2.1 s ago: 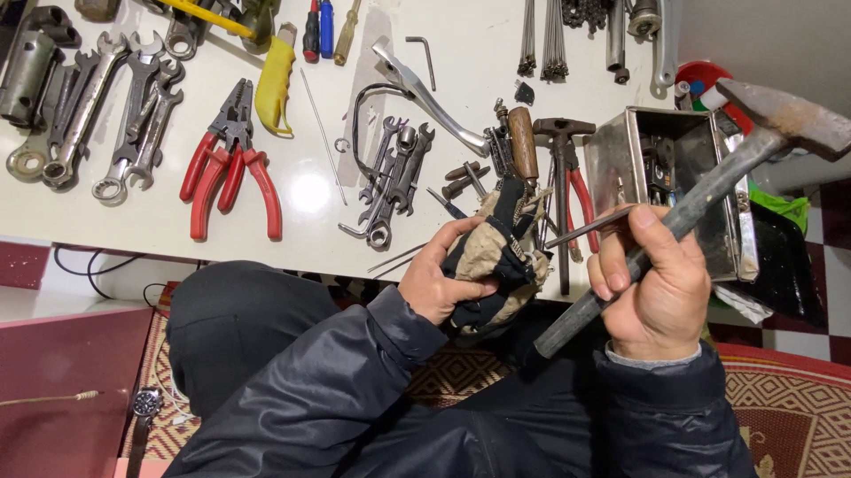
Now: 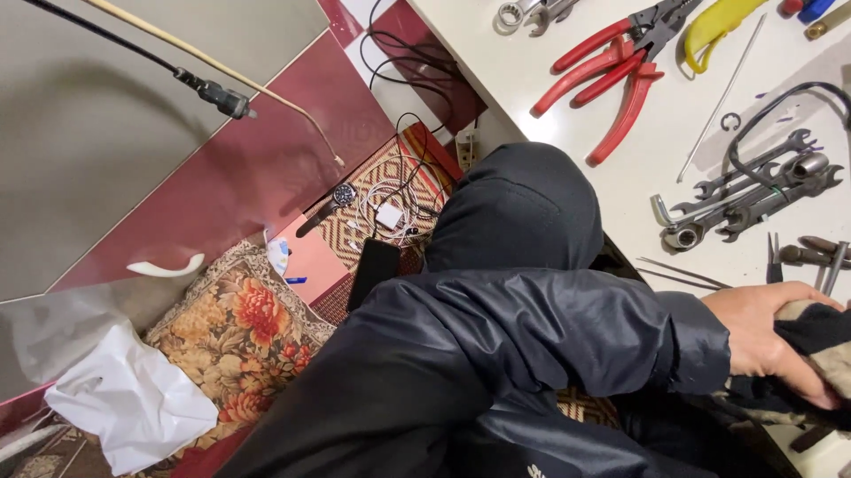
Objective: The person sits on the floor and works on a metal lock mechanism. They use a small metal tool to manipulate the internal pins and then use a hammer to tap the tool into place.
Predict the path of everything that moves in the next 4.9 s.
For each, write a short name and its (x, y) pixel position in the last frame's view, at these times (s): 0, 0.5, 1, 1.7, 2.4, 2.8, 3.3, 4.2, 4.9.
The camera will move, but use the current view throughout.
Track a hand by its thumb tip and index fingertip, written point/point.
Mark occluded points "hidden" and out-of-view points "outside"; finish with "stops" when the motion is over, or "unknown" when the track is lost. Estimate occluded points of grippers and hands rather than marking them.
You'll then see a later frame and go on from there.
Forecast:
black and beige rag: (811, 361) (843, 344) (830, 348) (815, 325) (815, 328) (784, 340) (775, 310) (760, 254) (760, 254)
left hand: (813, 386)/(845, 302) (823, 383)/(829, 300) (836, 385)/(827, 296) (825, 387)/(839, 299) outside outside (849, 380)/outside outside outside

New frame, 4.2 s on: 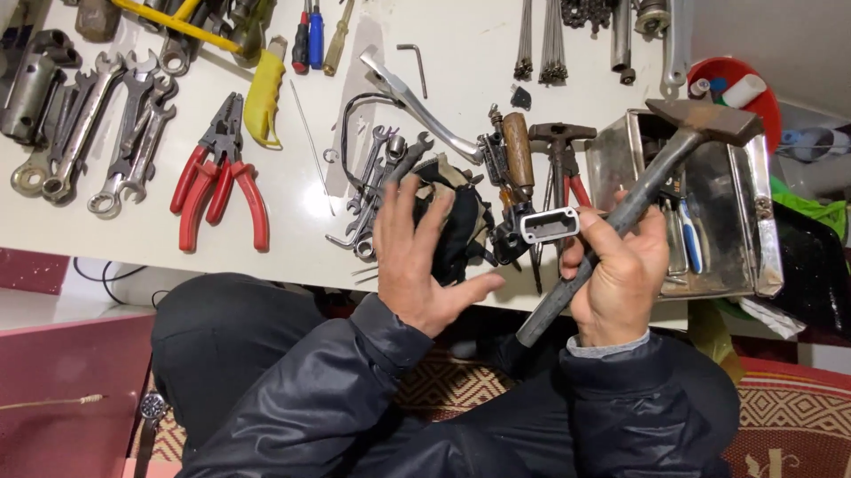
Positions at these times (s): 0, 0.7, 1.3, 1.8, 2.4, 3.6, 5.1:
hammer with dark handle: (628, 215) (527, 227) (492, 235) (479, 227) (564, 206) (521, 182) (434, 188)
black metal lock housing: (535, 230) (491, 261) (495, 262) (474, 252) (426, 212) (412, 201) (459, 271)
thin metal punch: (594, 214) hidden hidden hidden (528, 215) hidden hidden
left hand: (506, 280)/(447, 190) (509, 283)/(458, 209) (505, 311)/(460, 233) (489, 290)/(437, 226) (383, 196)/(412, 209) (377, 201)/(402, 198) (453, 255)/(489, 276)
right hand: (584, 217)/(621, 201) (523, 232)/(514, 205) (510, 236)/(493, 237) (494, 233)/(484, 221) (548, 202)/(559, 195) (512, 197)/(527, 172) (449, 283)/(449, 238)

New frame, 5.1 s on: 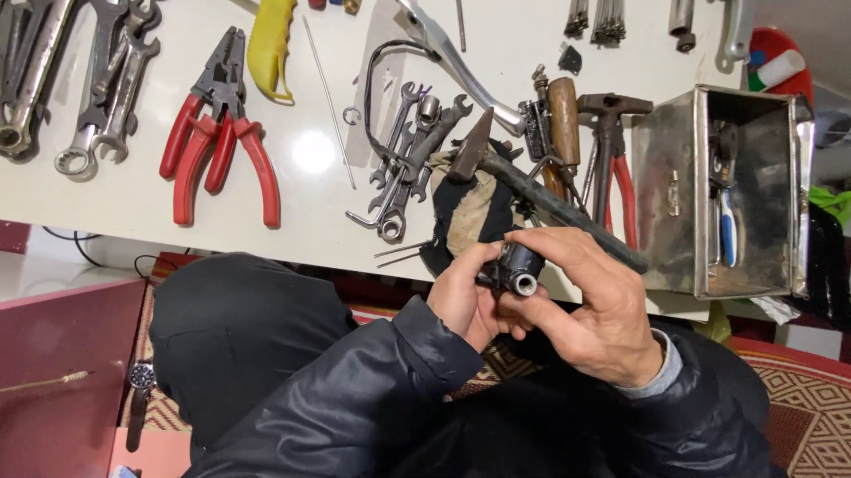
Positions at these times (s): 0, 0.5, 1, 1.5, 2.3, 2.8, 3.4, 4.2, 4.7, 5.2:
hammer with dark handle: (545, 202) (545, 202) (545, 202) (545, 202) (545, 202) (545, 202) (570, 214) (607, 182) (597, 166) (597, 166)
black and beige rag: (469, 212) (469, 212) (538, 216) (527, 228) (520, 220) (475, 222) stops
black metal lock housing: (513, 268) (461, 194) (455, 187) (487, 201) (473, 179) (459, 175) (495, 197) (485, 194) (483, 192) (465, 194)
dark hex key: hidden hidden hidden hidden hidden hidden hidden (546, 191) (546, 191) (527, 203)
left hand: (499, 246)/(536, 271) (424, 183)/(434, 183) (435, 182)/(434, 181) (494, 205)/(467, 196) (472, 196)/(430, 157) (437, 176)/(446, 174) (483, 205)/(477, 198) (474, 198)/(469, 192) (470, 196)/(466, 191) (441, 188)/(443, 182)
right hand: (510, 287)/(517, 236) (474, 261)/(505, 206) (551, 202)/(554, 184) (537, 212)/(541, 188) (531, 210)/(539, 183) (533, 235)/(527, 212) (545, 224)/(561, 204) (593, 197)/(613, 189) (543, 212)/(558, 181) (522, 211)/(522, 184)

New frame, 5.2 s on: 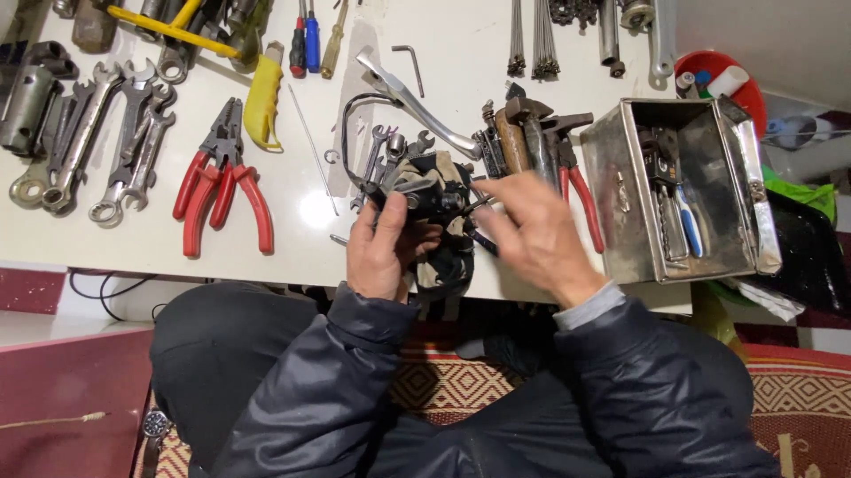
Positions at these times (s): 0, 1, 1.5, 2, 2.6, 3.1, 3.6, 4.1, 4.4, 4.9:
black and beige rag: (443, 232) (443, 232) (443, 232) (443, 232) (443, 232) (443, 232) (484, 154) (454, 223) (431, 230) (501, 213)
black metal lock housing: (423, 199) (424, 190) (353, 189) (308, 200) (292, 190) (282, 185) (344, 193) (395, 207) (383, 221) (407, 204)
dark hex key: (479, 203) (683, 189) (548, 113) (395, 26) (376, 12) (397, 28) stops
left hand: (399, 194)/(405, 193) (405, 189)/(404, 193) (327, 197)/(347, 191) (270, 205)/(262, 210) (276, 193)/(285, 185) (257, 195)/(265, 184) (322, 196)/(331, 199) (407, 225)/(378, 194) (398, 204)/(408, 217) (393, 215)/(372, 189)
right hand: (476, 211)/(472, 188) (702, 210)/(700, 210) (528, 170)/(529, 171) (406, 43)/(414, 42) (383, 27)/(384, 26) (408, 224)/(423, 165) (516, 178)/(512, 132) (447, 210)/(443, 189) (456, 238)/(443, 209) (520, 226)/(519, 191)

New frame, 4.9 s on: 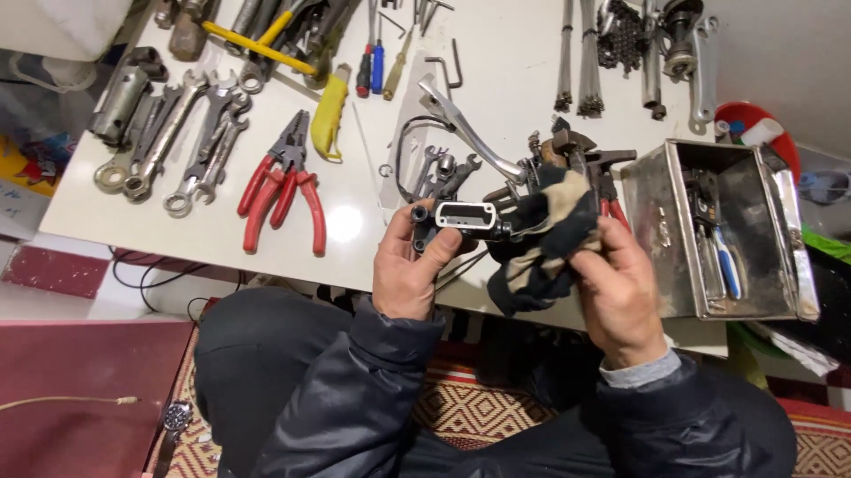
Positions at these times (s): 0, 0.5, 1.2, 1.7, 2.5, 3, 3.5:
black and beige rag: (548, 239) (529, 290) (508, 297) (540, 231) (534, 222) stops
black metal lock housing: (463, 222) (478, 235) (481, 234) (483, 237) (509, 264) (509, 248) (448, 227)
left hand: (450, 231)/(429, 205) (469, 247)/(443, 210) (480, 252)/(451, 210) (490, 255)/(455, 209) (530, 296)/(497, 221) (528, 279)/(496, 213) (445, 228)/(445, 202)
right hand: (570, 252)/(572, 219) (527, 236)/(511, 219) (537, 255)/(531, 229) (565, 254)/(555, 209) (512, 288)/(522, 238) (501, 282)/(510, 260) (508, 296)/(514, 258)

